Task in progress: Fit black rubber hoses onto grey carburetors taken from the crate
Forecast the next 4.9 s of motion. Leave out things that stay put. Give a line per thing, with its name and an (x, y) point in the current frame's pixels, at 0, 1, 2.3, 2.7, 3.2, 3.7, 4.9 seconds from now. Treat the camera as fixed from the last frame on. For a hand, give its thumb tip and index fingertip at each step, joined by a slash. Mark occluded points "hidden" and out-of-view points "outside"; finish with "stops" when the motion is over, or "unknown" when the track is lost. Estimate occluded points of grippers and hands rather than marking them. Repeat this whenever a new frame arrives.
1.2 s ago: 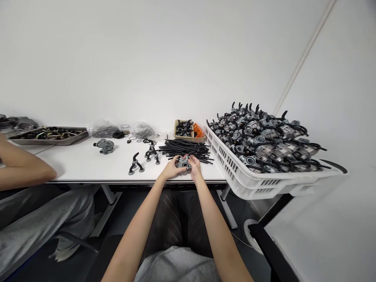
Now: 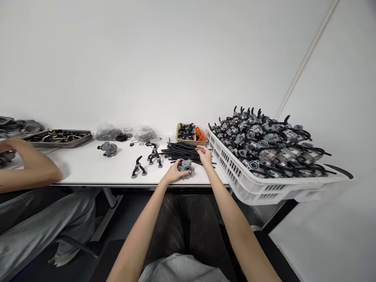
small carburetor cap with black elbow: (188, 161) (185, 162) (182, 161) stops
black rubber hose: (200, 151) (213, 167) (219, 182) (215, 187) (215, 189) (208, 193) (199, 205)
left hand: (190, 171)/(186, 162) (186, 166)/(186, 162) stops
right hand: (198, 147)/(196, 146) (198, 162)/(201, 162) (222, 175)/(211, 176) (218, 179)/(207, 186) (212, 179)/(202, 185) (196, 180)/(193, 181) (188, 180)/(184, 179)

